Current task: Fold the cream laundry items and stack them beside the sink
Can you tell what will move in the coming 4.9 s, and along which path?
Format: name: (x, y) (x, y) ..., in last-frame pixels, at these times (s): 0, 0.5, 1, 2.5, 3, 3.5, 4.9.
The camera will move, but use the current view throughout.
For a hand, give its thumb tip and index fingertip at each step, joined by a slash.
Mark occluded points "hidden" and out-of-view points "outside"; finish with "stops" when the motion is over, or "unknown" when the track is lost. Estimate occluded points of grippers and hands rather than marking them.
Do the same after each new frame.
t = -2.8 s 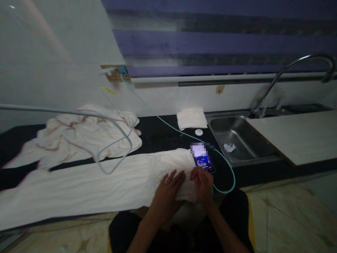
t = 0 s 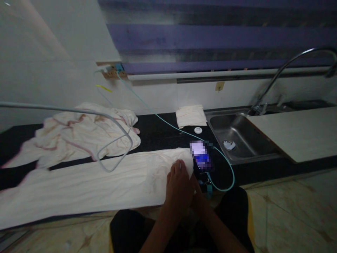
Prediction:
cream towel with pink trim: (103, 184) (103, 183) (118, 179) (112, 182) (113, 184) hidden (136, 177)

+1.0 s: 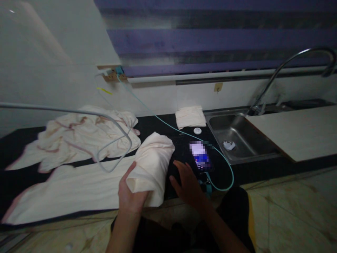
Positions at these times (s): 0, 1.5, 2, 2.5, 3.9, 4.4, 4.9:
cream towel with pink trim: (118, 179) (112, 183) (113, 185) hidden (136, 177) (133, 176) (133, 179)
left hand: (135, 166)/(142, 159) (108, 187)/(103, 183) (124, 173)/(124, 167) unknown
right hand: (173, 178)/(173, 163) (172, 179)/(172, 165) (171, 179)/(172, 168) (172, 179)/(172, 168) (185, 170)/(182, 161) (181, 169)/(180, 162) (181, 169)/(179, 162)

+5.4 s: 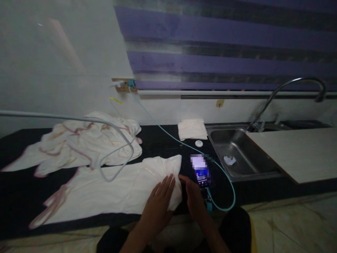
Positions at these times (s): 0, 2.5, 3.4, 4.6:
cream towel with pink trim: (126, 188) (153, 185) (158, 193) (161, 197)
left hand: (163, 211)/(175, 181) (120, 177)/(133, 172) (138, 227)/(143, 201) (146, 241)/(151, 228)
right hand: (187, 183)/(178, 178) (136, 197)/(147, 176) unknown

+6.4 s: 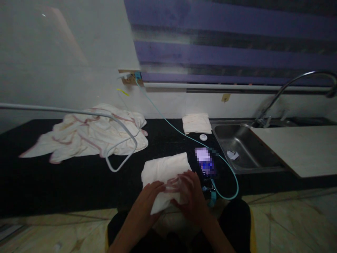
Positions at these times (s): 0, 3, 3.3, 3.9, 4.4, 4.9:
cream towel with pink trim: (166, 180) (199, 129) (199, 118) (196, 122) stops
left hand: (154, 207)/(164, 189) (195, 116)/(190, 113) (195, 107)/(194, 108) (196, 122)/(195, 118) (175, 140)/(176, 137) (169, 140)/(166, 134)
right hand: (174, 200)/(179, 179) (211, 118)/(208, 120) unknown

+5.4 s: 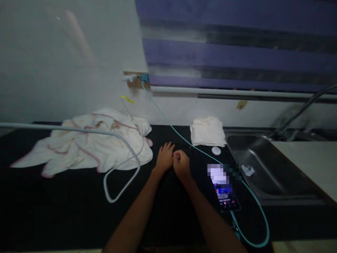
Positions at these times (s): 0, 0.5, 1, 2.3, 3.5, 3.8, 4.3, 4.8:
cream towel with pink trim: (118, 153) (114, 151) (118, 150) (154, 170) (157, 178) (158, 176) (157, 176) (153, 183)
left hand: (173, 154)/(174, 145) (136, 141)/(120, 133) (127, 143)/(132, 146) (160, 151)/(156, 157) (169, 152)/(164, 162) (171, 152)/(166, 163) (171, 152)/(167, 162) (170, 161)/(165, 170)

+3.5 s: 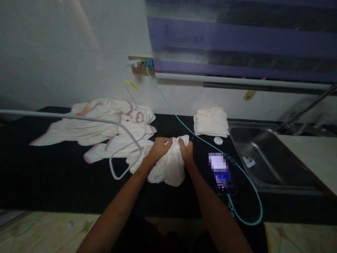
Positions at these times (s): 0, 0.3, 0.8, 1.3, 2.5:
left hand: (173, 139)/(167, 148) (175, 140)/(170, 150) (175, 139)/(170, 149) (173, 147)/(169, 156) (173, 145)/(170, 139)

